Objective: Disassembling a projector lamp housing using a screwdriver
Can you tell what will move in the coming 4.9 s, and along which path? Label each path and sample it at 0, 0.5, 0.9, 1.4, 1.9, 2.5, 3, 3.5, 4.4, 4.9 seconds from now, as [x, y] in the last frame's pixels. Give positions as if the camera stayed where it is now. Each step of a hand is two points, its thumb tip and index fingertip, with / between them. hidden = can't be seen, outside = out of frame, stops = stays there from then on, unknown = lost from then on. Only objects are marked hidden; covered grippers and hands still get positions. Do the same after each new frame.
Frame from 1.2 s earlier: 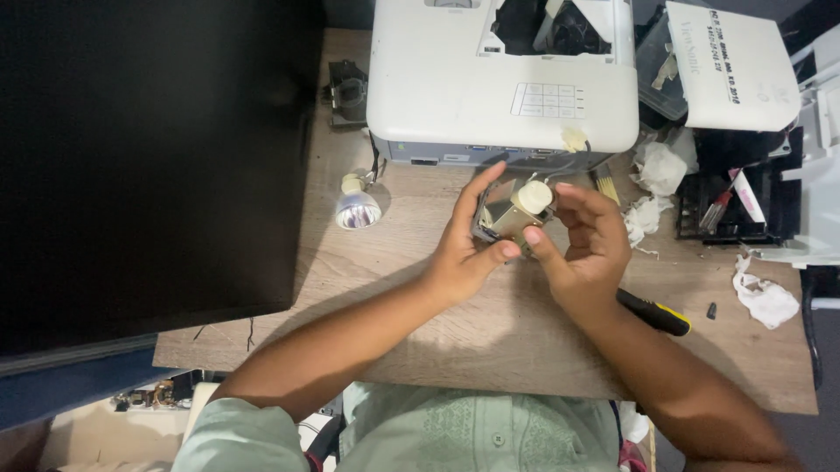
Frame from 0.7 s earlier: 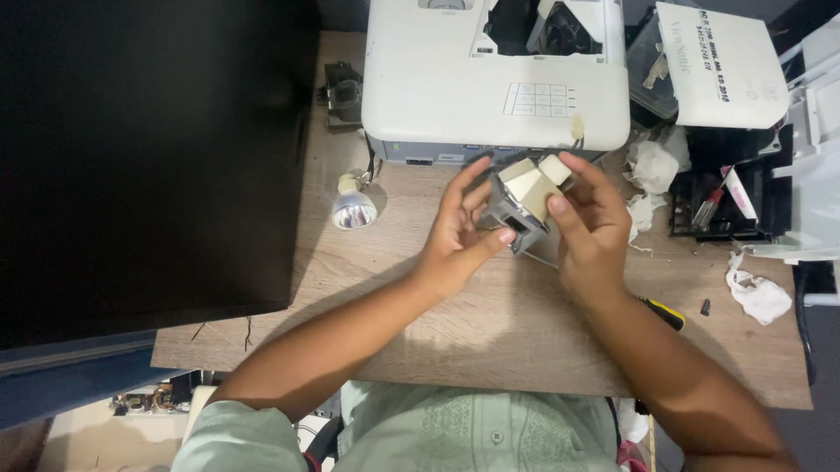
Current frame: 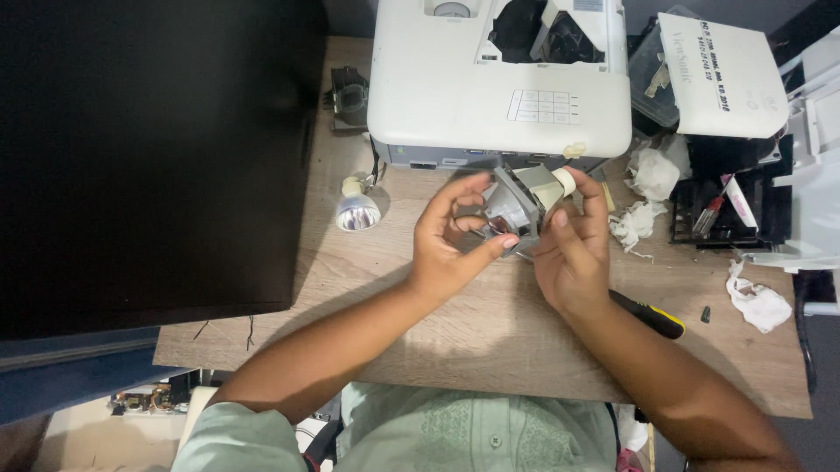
projector lamp housing with wires: [524, 202] [527, 194] [504, 197] [489, 194] [472, 185] [473, 188] [476, 191] [474, 190] [488, 196] [498, 201]
left hand: [518, 241]/[482, 173] [511, 230]/[487, 171] [494, 232]/[479, 167] [484, 208]/[473, 169] [457, 201]/[449, 161] [460, 204]/[447, 166] [459, 202]/[449, 163] [458, 203]/[448, 161] [469, 211]/[460, 168] [473, 228]/[472, 166]
right hand: [561, 211]/[571, 171] [554, 210]/[577, 169] [513, 220]/[545, 176] [508, 229]/[520, 185] [743, 148]/[731, 131] outside [544, 36]/[537, 36] [493, 51]/[493, 47] [549, 201]/[560, 187] [503, 226]/[541, 175]

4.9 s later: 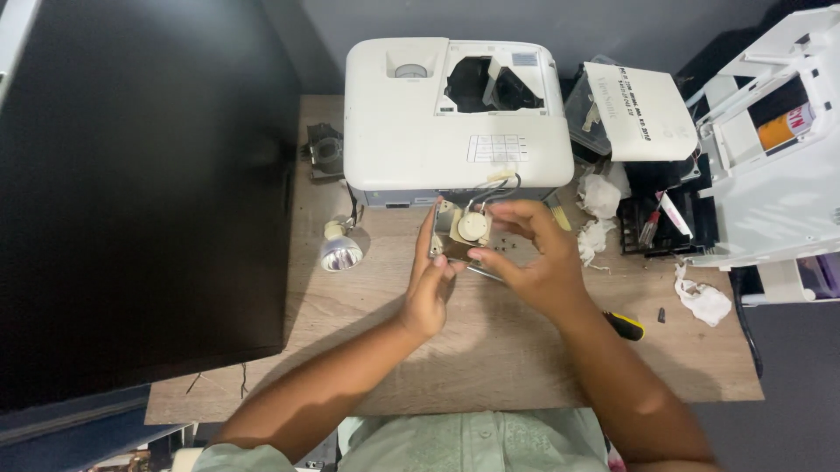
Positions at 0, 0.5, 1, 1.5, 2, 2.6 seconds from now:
left hand: [444, 257]/[438, 203] [460, 268]/[439, 204] [460, 270]/[441, 202] [456, 264]/[436, 201] stops
right hand: [469, 254]/[496, 207] [481, 254]/[508, 201] [479, 257]/[507, 204] [480, 254]/[508, 207] [485, 253]/[512, 208] [466, 276]/[485, 208]

